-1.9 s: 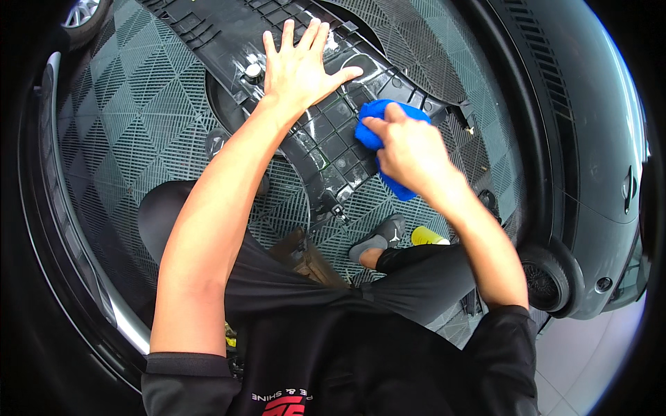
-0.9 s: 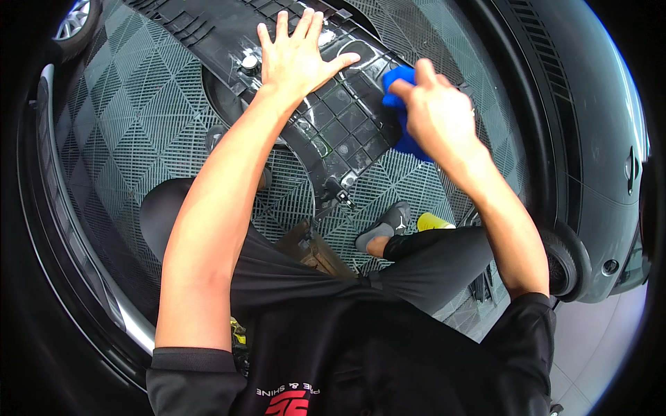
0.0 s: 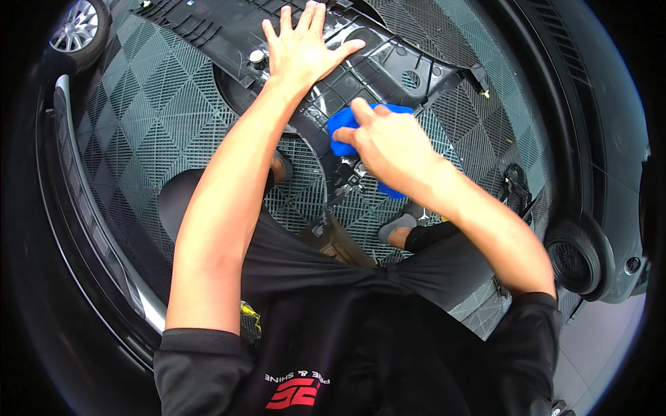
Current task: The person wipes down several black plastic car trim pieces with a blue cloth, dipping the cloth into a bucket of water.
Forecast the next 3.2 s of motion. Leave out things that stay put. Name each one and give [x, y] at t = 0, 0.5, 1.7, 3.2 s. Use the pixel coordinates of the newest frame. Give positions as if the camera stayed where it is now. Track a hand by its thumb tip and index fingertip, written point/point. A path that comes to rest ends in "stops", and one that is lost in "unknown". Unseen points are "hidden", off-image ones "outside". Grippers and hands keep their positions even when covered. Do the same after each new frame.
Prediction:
black plastic pillar trim panel: [297, 50] [292, 49] [295, 54] [314, 43]
blue microfiber cloth: [362, 137] [364, 131] [381, 160] [399, 102]
left hand: [356, 48]/[323, 6] [353, 46]/[326, 10] [349, 43]/[308, 4] [373, 35]/outside
right hand: [358, 146]/[345, 137] [373, 128]/[361, 120] [392, 173]/[373, 150] [393, 124]/[379, 113]

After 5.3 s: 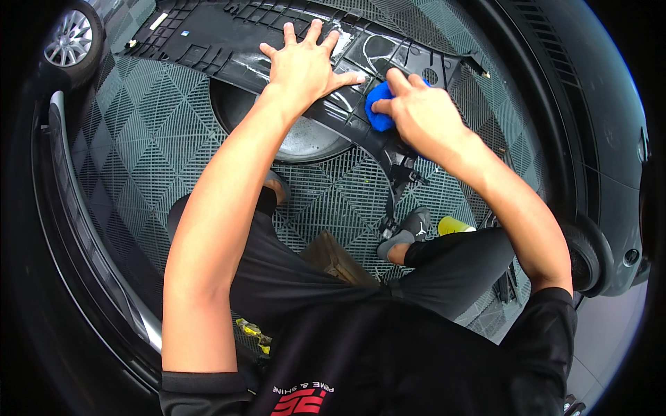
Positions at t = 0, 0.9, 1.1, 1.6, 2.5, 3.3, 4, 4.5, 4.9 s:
black plastic pillar trim panel: [307, 60] [292, 56] [297, 56] [297, 56] [299, 55] [309, 53] [315, 57] stops
blue microfiber cloth: [387, 106] [382, 113] [385, 129] [376, 111] [401, 125] [395, 101] [418, 99] [410, 103] [424, 99]
left hand: [359, 85]/[333, 32] [298, 98]/[317, 52] [299, 97]/[323, 54] [304, 96]/[325, 53] [303, 98]/[322, 55] [311, 97]/[330, 54] [316, 100]/[337, 59] stops
right hand: [395, 114]/[382, 109] [367, 124]/[356, 118] [369, 120]/[353, 114] [349, 114]/[346, 108] [394, 109]/[368, 109] [395, 88]/[367, 81] [413, 85]/[396, 83] [416, 99]/[403, 85] [416, 75]/[398, 67]

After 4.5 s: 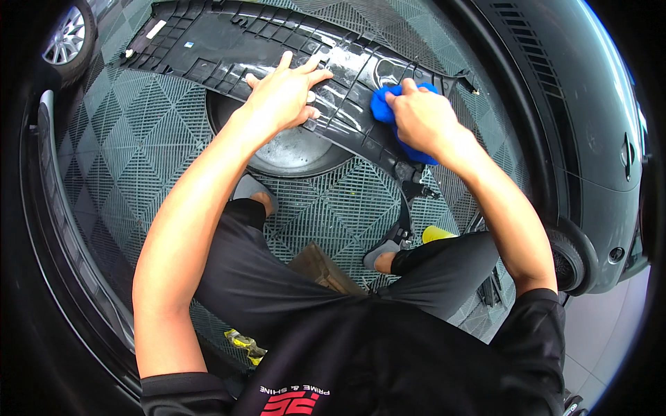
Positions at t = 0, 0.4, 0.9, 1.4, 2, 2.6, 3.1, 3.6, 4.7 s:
blue microfiber cloth: [401, 120] [414, 116] [383, 87] [377, 98] [372, 97] [374, 113] [289, 58] [283, 61] [274, 62]
left hand: [310, 116]/[331, 74] [310, 117]/[331, 75] [314, 119]/[330, 74] [298, 119]/[311, 66] [290, 113]/[313, 67] [288, 76]/[304, 54] [260, 85]/[270, 86] [267, 94]/[263, 84] [273, 94]/[269, 97]
right hand: [407, 116]/[395, 102] [408, 93]/[391, 85] [372, 56]/[367, 45] [358, 113]/[332, 109] [349, 112]/[339, 109] [370, 98]/[348, 89] [275, 74]/[256, 50] [261, 72]/[243, 51] [255, 72]/[241, 73]

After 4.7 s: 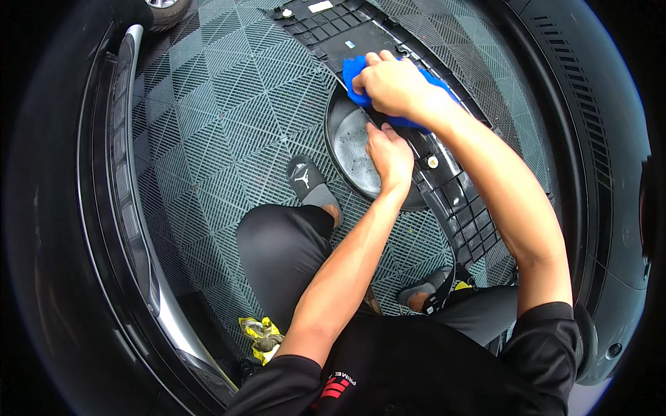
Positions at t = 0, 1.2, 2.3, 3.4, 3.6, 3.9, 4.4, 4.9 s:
black plastic pillar trim panel: [418, 114] [422, 114] [550, 124] [573, 192] [568, 188] [535, 163] [603, 217] [595, 263]
blue microfiber cloth: [393, 94] [380, 86] [560, 239] [536, 260] [522, 292] [483, 375] [489, 323] [506, 370]
left hand: [385, 122]/[378, 122] [390, 125]/[385, 128] [513, 175]/[496, 121] [531, 234]/[527, 213] [536, 211]/[536, 184] [527, 111]/[527, 94] [603, 217]/[597, 190] [567, 225]/[564, 186]
right hand: [374, 96]/[360, 91] [354, 66]/[338, 60] [555, 249]/[581, 220] [532, 263]/[553, 237] [526, 294]/[548, 273] [498, 381]/[508, 352] [503, 293]/[523, 280] [526, 350]/[534, 334]

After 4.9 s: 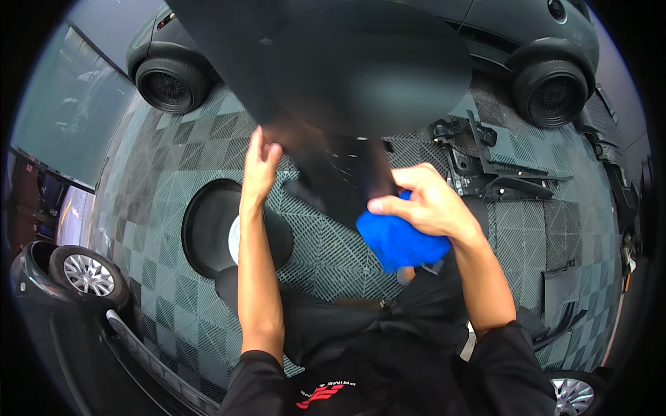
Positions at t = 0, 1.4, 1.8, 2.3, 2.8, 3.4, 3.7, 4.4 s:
black plastic pillar trim panel: [317, 99] [266, 155] [222, 219] [237, 225] [230, 235] [240, 223] [242, 225] [246, 220]
blue microfiber cloth: [402, 237] [438, 209] [361, 197] [211, 229] [218, 238] [257, 200] [287, 140] [304, 137]
left hand: [274, 142]/[270, 126] [213, 156]/[222, 178] [179, 221]/[193, 237] [200, 219]/[204, 230] [191, 282]/[198, 287] [186, 280]/[189, 287] stops
right hand: [373, 209]/[368, 191] [447, 154]/[421, 164] [361, 158]/[344, 156] [203, 235]/[199, 214] [217, 257]/[205, 233] [256, 194]/[252, 177] [291, 115]/[294, 110] [297, 130]/[300, 117]

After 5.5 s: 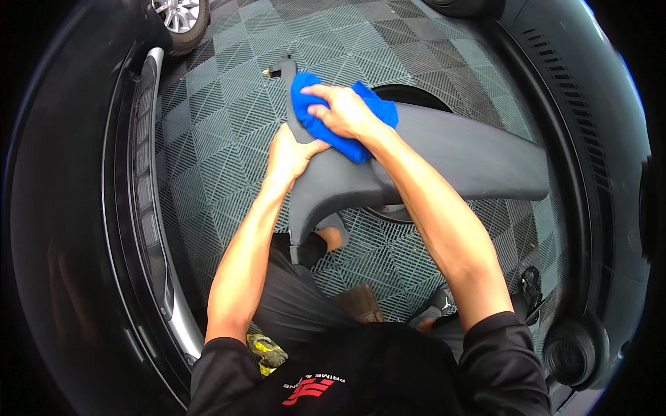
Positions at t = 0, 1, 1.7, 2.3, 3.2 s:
black plastic pillar trim panel: [401, 156] [496, 201] outside outside outside
blue microfiber cloth: [341, 116] [379, 371] outside outside outside
left hand: [330, 144]/[310, 125] [452, 123]/[416, 96] outside outside outside
right hand: [308, 111]/[302, 92] [415, 363]/[411, 320] outside outside outside

